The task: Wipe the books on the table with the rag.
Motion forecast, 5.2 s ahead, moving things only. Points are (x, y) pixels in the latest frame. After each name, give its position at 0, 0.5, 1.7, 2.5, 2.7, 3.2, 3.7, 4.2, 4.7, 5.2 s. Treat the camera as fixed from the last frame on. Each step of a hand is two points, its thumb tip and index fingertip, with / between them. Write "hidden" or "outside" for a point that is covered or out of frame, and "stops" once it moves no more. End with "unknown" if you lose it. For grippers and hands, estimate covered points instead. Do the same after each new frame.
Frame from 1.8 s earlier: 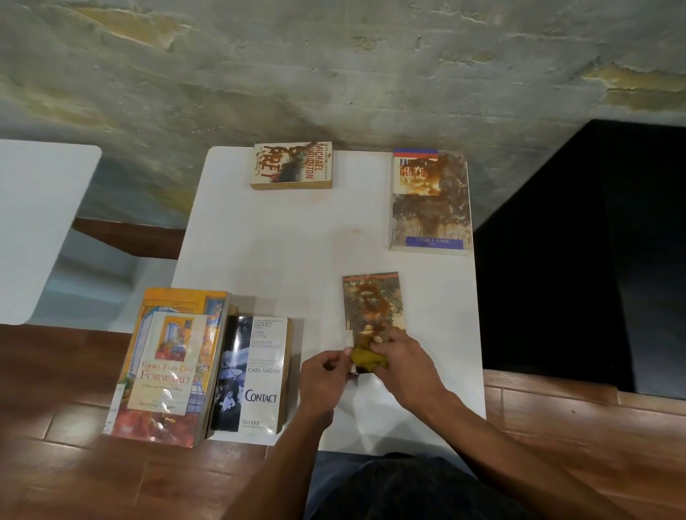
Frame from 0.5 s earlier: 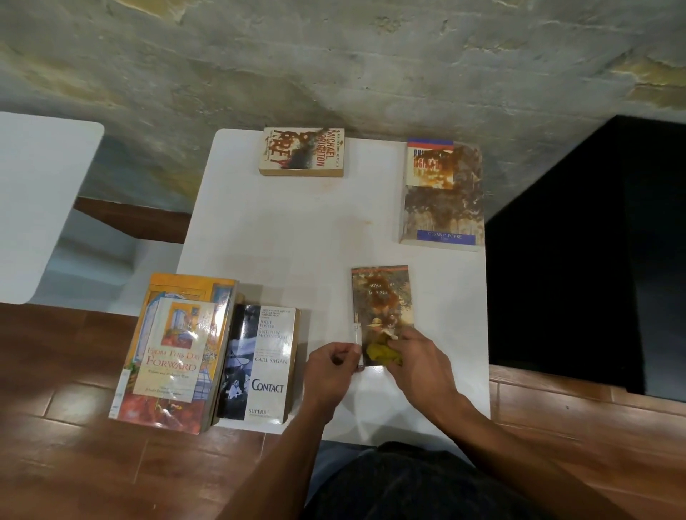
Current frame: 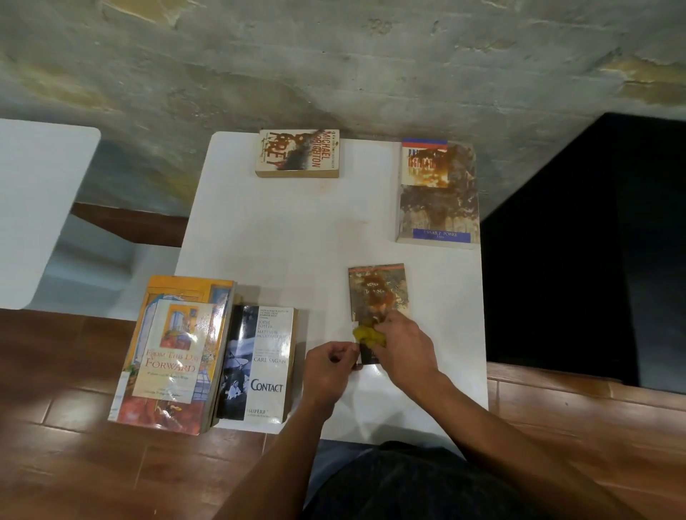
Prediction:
olive-yellow rag: (370, 337) (360, 317) (393, 352) (400, 331) (399, 343) (387, 333) (376, 332) (393, 337) (395, 331) (394, 325)
right hand: (375, 336)/(374, 333) (364, 314)/(370, 313) (395, 366)/(394, 350) (403, 335)/(406, 329) (397, 349)/(399, 337) (390, 338)/(392, 327) (382, 338)/(379, 323) (397, 339)/(400, 330) (396, 334)/(409, 331) (402, 330)/(413, 320)

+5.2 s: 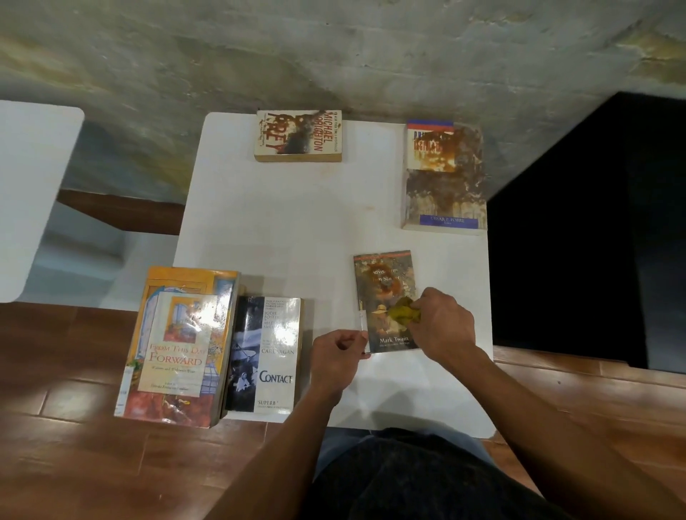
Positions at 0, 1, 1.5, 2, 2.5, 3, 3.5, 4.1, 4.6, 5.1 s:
olive-yellow rag: (403, 312) (382, 341) (394, 337) (390, 343) (396, 347) (414, 323) (405, 295) (398, 333) (395, 326) (391, 312)
left hand: (362, 333)/(363, 333) (350, 326)/(366, 336) (362, 338)/(365, 335) (356, 321)/(371, 341) (366, 330)/(366, 336) (365, 335)/(365, 335) (366, 332)/(365, 333) (364, 332)/(363, 333) (366, 328)/(364, 331) (370, 324)/(366, 330)
right hand: (411, 316)/(422, 306) (383, 344)/(388, 332) (393, 339)/(401, 328) (388, 347)/(394, 339) (391, 351)/(396, 341) (410, 325)/(422, 322) (403, 295)/(415, 296) (398, 336)/(406, 324) (390, 332)/(401, 322) (393, 317)/(400, 308)

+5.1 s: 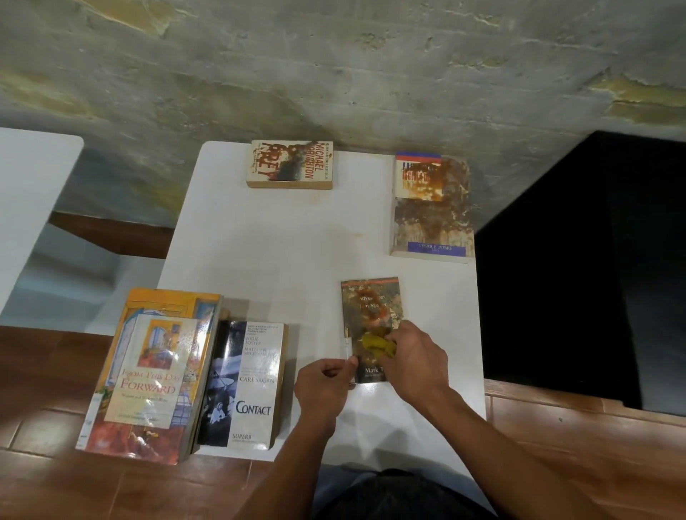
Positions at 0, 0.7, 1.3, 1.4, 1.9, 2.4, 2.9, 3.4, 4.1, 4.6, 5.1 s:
olive-yellow rag: (376, 344) (391, 326) (391, 328) (393, 315) (385, 329) (388, 313) (368, 329) (369, 335) (387, 336) (384, 310) (373, 306)
right hand: (377, 349)/(385, 340) (394, 329)/(399, 326) (398, 329)/(393, 322) (404, 316)/(399, 312) (393, 334)/(391, 323) (389, 318)/(397, 313) (375, 340)/(377, 331) (376, 355)/(375, 341) (396, 352)/(395, 343) (394, 321)/(394, 311) (383, 317)/(382, 304)

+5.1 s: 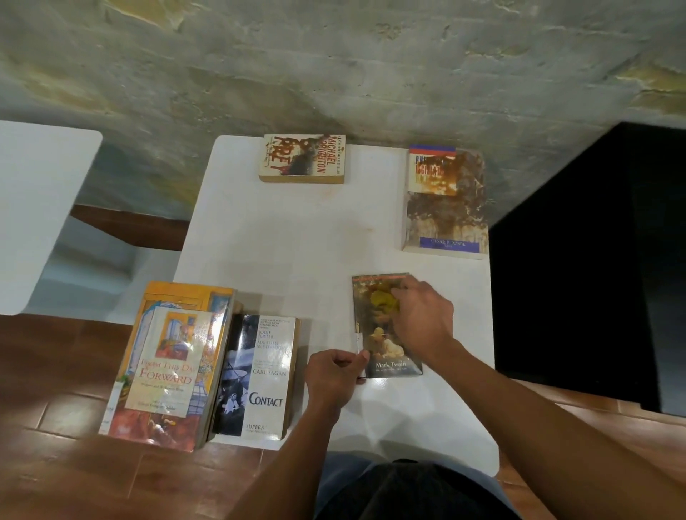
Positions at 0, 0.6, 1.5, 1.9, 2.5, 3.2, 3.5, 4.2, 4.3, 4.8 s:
olive-yellow rag: (384, 301) (382, 286) (347, 283) (386, 271) (359, 331) (408, 284) (389, 272) (393, 364) (394, 371) (438, 360)
left hand: (368, 351)/(365, 361) (366, 351)/(363, 361) (365, 352)/(362, 362) (364, 352)/(361, 362) (314, 338)/(355, 359) (359, 348)/(357, 363) (359, 353)/(356, 362) (357, 352)/(356, 361) (358, 352)/(357, 361) (370, 350)/(367, 367)
right hand: (394, 312)/(393, 300) (389, 295)/(388, 286) (361, 289)/(347, 272) (388, 280)/(388, 269) (354, 334)/(349, 320) (416, 288)/(414, 278) (396, 286)/(391, 276) (403, 384)/(396, 378) (404, 393)/(397, 386) (454, 336)/(430, 335)

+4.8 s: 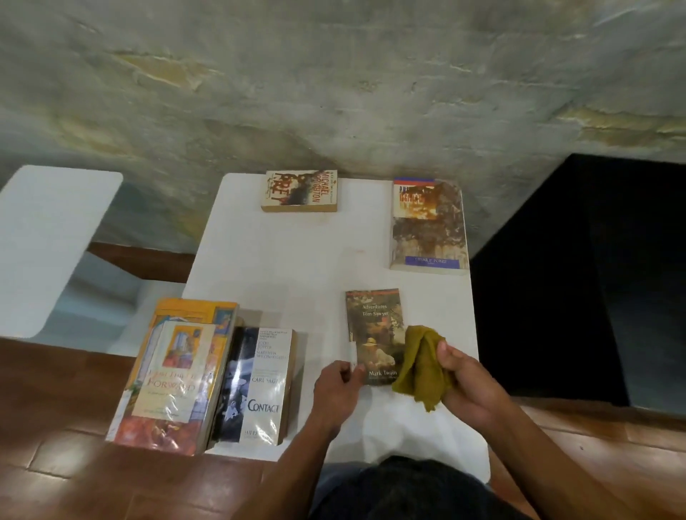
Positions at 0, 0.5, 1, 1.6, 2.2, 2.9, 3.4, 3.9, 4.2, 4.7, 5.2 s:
olive-yellow rag: (423, 367) (397, 333) (323, 338) (311, 341) (308, 344) (303, 351) (339, 311) (366, 234) (349, 231) (351, 281) (381, 367)
Tom Sawyer paperback with dark cover: (376, 336) (351, 317) (267, 360) (256, 378) stops
left hand: (361, 360)/(359, 378) (312, 336)/(318, 344) (227, 401)/(246, 400) (221, 425)/(227, 432) (213, 423)/(225, 429) (196, 426)/(204, 439) (224, 295)/(233, 302) (271, 269)/(254, 260) (289, 285)/(246, 265) (295, 283)/(244, 260) (295, 283)/(244, 260)
right hand: (436, 343)/(416, 344) (413, 301)/(389, 306) (332, 308)/(309, 316) (314, 313)/(297, 322) (315, 314)/(293, 325) (311, 324)/(290, 332) (358, 287)/(328, 295) (359, 234)/(361, 228) (353, 236)/(349, 231) (367, 297)/(354, 286) (388, 413)/(378, 393)

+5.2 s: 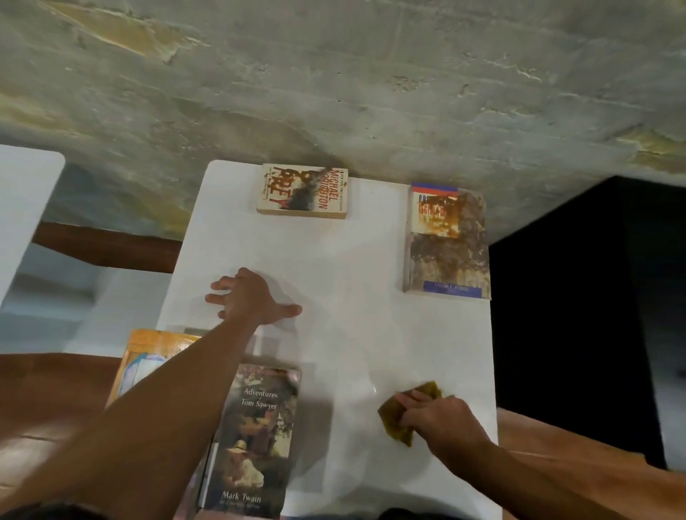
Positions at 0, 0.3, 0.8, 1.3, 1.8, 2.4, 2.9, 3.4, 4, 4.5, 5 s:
olive-yellow rag: (403, 413) (412, 414) (367, 271) (362, 240) (381, 307) (418, 438) (428, 319) (407, 291) (358, 261) (354, 272) (347, 263)
Michael Crichton Prey paperback: (303, 190) (303, 190) (303, 190) (307, 190) (310, 193) (306, 196) (306, 213) (335, 240) (333, 249) stops
left hand: (299, 309)/(234, 279) (299, 310)/(233, 279) (273, 259)/(233, 242) (279, 220)/(269, 158) (282, 228)/(277, 172) (282, 223)/(276, 167) (277, 196)/(272, 220) (312, 252)/(322, 271) (298, 284)/(249, 246) (301, 315)/(241, 246) (305, 314)/(244, 244)
right hand: (413, 466)/(403, 447) (402, 407)/(397, 402) (369, 249)/(360, 251) (363, 216)/(354, 221) (377, 318)/(377, 306) (425, 438)/(409, 429) (423, 300)/(413, 297) (397, 271)/(398, 268) (347, 262)/(358, 258) (346, 274)/(351, 263) (338, 266)/(347, 261)

